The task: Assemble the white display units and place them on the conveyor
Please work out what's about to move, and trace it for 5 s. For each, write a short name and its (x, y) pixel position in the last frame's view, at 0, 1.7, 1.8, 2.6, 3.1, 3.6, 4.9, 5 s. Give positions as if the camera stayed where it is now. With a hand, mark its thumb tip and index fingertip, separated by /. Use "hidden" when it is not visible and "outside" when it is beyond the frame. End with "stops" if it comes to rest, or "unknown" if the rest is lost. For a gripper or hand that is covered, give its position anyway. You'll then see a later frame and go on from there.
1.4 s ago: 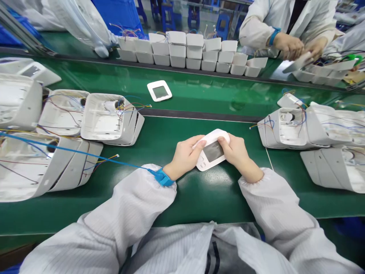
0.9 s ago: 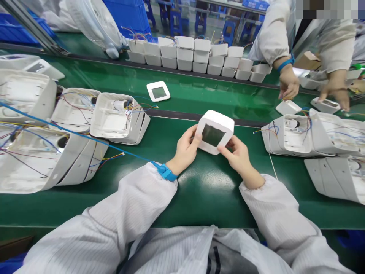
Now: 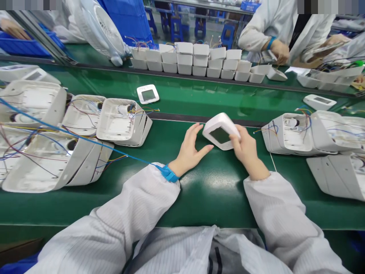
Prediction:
assembled white display unit: (221, 132) (206, 100) stops
white front panel with screen: (148, 94) (197, 82) (221, 100) (221, 137) (231, 126) (240, 121) (203, 144) (201, 143)
white base housing with wires: hidden hidden hidden hidden (166, 99) (217, 160) (210, 162) (210, 162)
left hand: (212, 147)/(205, 128) (217, 91)/(214, 89) (216, 101)/(218, 97) (85, 96)/(51, 101) (153, 107)/(144, 108) (203, 157)/(210, 150) (203, 150)/(214, 142) (202, 148)/(212, 141)
right hand: (230, 136)/(230, 128) (225, 121)/(222, 119) (231, 119)/(226, 116) (227, 136)/(225, 131) (237, 129)/(236, 127) (241, 126)/(242, 126) (232, 187)/(227, 181) (220, 165)/(216, 162)

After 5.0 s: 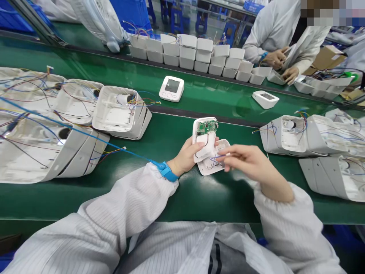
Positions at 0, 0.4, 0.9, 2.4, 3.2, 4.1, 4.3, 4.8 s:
white front panel with screen: (205, 139) (202, 135) (202, 136) (211, 141) (212, 141) stops
left hand: (206, 143)/(215, 137) (203, 142)/(211, 134) (203, 145)/(214, 137) (211, 154)/(217, 140) (212, 152)/(216, 142) (212, 153)/(218, 149) (210, 151)/(216, 148) (215, 168)/(217, 129)
right hand: (225, 162)/(219, 158) (219, 138)/(215, 134) (218, 138)/(219, 138) (218, 144)/(217, 148) (218, 143)/(218, 149) (219, 141)/(221, 127) (219, 142)/(224, 125) (210, 153)/(207, 151)

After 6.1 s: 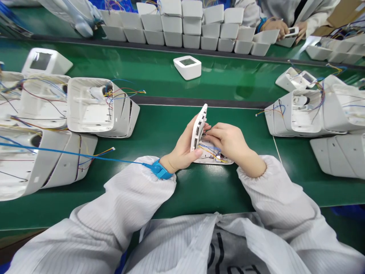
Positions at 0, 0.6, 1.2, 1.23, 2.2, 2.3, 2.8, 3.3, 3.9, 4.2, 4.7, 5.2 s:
white front panel with screen: (199, 129) (209, 129) (207, 126) (207, 127) (229, 146) (230, 148) (227, 147) (215, 145) (215, 146) (209, 139) (203, 117) (199, 136)
white base housing with wires: (213, 154) (213, 154) (213, 154) (213, 154) (221, 156) (225, 155) (222, 152) (212, 136) (212, 137) (210, 133) (207, 118) (199, 127)
left hand: (202, 154)/(204, 117) (204, 150)/(212, 124) (202, 147)/(208, 126) (202, 147)/(208, 126) (212, 163)/(225, 134) (212, 167)/(225, 137) (215, 161)/(220, 129) (207, 137)/(209, 134) (209, 138)/(211, 137) (201, 128)/(203, 129) (188, 118)/(191, 109) (209, 136)/(195, 119)
right hand: (205, 135)/(205, 137) (205, 135)/(208, 138) (212, 150)/(213, 151) (213, 149)/(213, 152) (220, 141)/(218, 146) (225, 138)/(221, 141) (214, 122)/(214, 116) (215, 127)/(214, 118) (217, 123)/(215, 125) (214, 124)/(215, 128) (210, 131)/(209, 124) (208, 135)/(207, 124)

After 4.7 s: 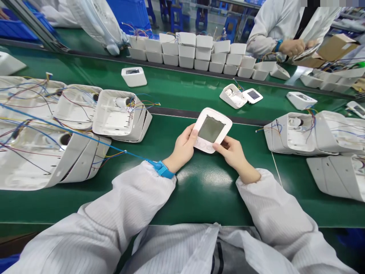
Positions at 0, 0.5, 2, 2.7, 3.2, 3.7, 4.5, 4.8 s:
white front panel with screen: (212, 130) (204, 145) (152, 79) stops
white base housing with wires: (214, 131) (206, 138) (154, 83) stops
white base housing with wires: (233, 96) (233, 96) hidden (213, 158) (220, 160) stops
white front panel with screen: (253, 95) (253, 95) (253, 95) (231, 92) (196, 133) (225, 128) (236, 135) (236, 138)
left hand: (197, 130)/(199, 122) (214, 147)/(202, 130) unknown
right hand: (215, 143)/(213, 136) (213, 146)/(212, 136) (220, 113)/(217, 113) (238, 102)/(239, 98) (223, 123)/(228, 117) (235, 197)/(237, 183) (213, 145)/(215, 145) (212, 146)/(215, 148)

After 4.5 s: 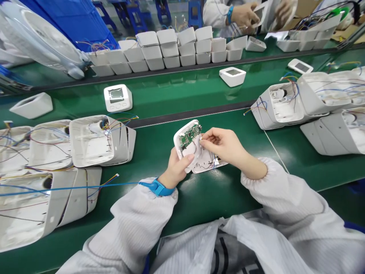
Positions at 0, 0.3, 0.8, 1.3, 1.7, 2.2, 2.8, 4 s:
white front panel with screen: (188, 142) (193, 143) (192, 142) (195, 145) (193, 146) (201, 141) (182, 138) (190, 139)
left hand: (194, 153)/(197, 138) (196, 155)/(198, 139) (195, 153)/(200, 145) (196, 156)/(201, 144) (195, 155)/(203, 146) (207, 162)/(197, 127) (191, 156)/(195, 134) (198, 158)/(199, 133)
right hand: (200, 143)/(202, 143) (199, 145)/(203, 145) (199, 142)/(202, 146) (201, 144)/(198, 125) (200, 143)/(200, 126) (198, 151)/(198, 156) (202, 146)/(202, 147) (198, 143)/(199, 146)

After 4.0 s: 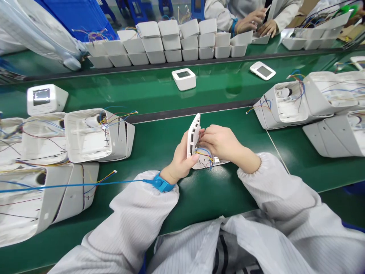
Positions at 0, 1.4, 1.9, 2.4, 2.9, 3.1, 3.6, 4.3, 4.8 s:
white base housing with wires: (209, 157) (209, 157) (217, 156) (214, 157) (204, 140) (205, 140) (208, 143) (202, 134) (198, 134)
white front panel with screen: (194, 137) (196, 139) (209, 151) (212, 152) (207, 148) (208, 148) (211, 150) (204, 139) (200, 142)
left hand: (199, 156)/(200, 130) (210, 160)/(198, 127) (210, 171)/(217, 138) (214, 175)/(215, 137) (200, 141)/(199, 135) (200, 141)/(201, 142) (204, 147)/(206, 143) (187, 133)/(191, 131) (199, 141)/(182, 121)
right hand: (199, 141)/(199, 143) (209, 143)/(205, 146) (217, 139)/(213, 141) (206, 128)/(203, 128) (206, 129)/(205, 120) (207, 129)/(204, 122) (206, 131)/(206, 131) (209, 125)/(205, 118) (200, 145)/(197, 128)

